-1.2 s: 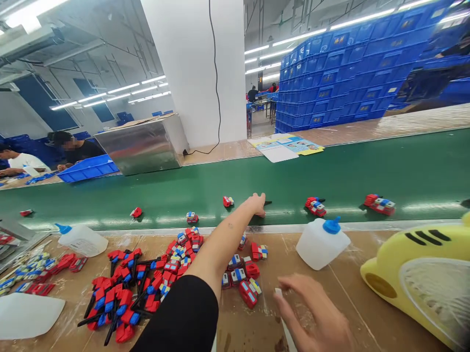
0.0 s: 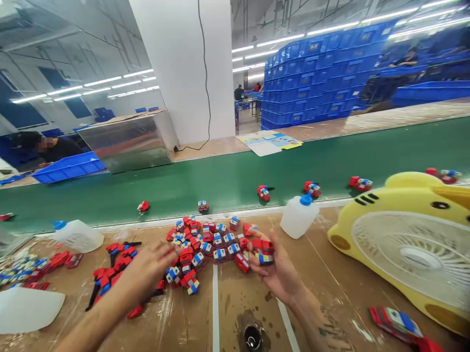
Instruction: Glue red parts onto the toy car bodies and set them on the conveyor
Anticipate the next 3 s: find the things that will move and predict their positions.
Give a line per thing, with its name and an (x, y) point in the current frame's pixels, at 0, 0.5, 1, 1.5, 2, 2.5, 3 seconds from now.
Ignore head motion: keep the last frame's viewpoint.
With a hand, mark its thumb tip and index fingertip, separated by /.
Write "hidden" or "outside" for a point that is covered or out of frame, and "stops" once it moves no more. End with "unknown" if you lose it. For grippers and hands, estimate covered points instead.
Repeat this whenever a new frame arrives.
red toy car body with blue and white top: (261, 252) (297, 303) (313, 326) (316, 331) (307, 322) (281, 335) (240, 261)
red and blue part with black barrel: (160, 285) (187, 327) (179, 340) (270, 351) (260, 337) (254, 319) (238, 240)
left hand: (164, 262)/(178, 253) (184, 340)/(187, 321) (179, 349)/(188, 325) outside (251, 346)/(266, 327) (254, 329)/(253, 300) (254, 267)/(236, 238)
right hand: (267, 232)/(249, 233) (305, 296)/(289, 284) (317, 325)/(303, 304) (321, 338)/(303, 306) (314, 330)/(304, 301) (284, 341)/(276, 329) (257, 267)/(246, 245)

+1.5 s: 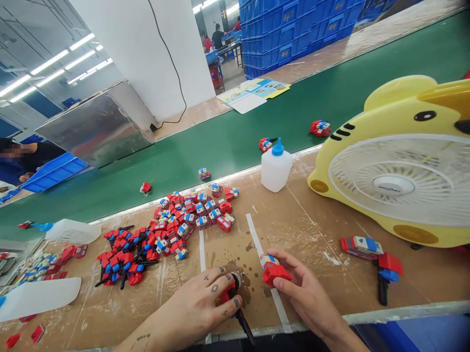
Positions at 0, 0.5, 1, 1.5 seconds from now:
red toy car body with blue and white top: (274, 271) (266, 265) (233, 283) (198, 227)
red and blue part with black barrel: (231, 294) (222, 285) (213, 273) (194, 208)
left hand: (225, 302)/(244, 296) (214, 293)/(227, 276) (208, 283)/(215, 257) (215, 229)/(199, 206)
right hand: (274, 277)/(268, 251) (270, 271)/(267, 248) (236, 287)/(226, 279) (210, 230)/(191, 213)

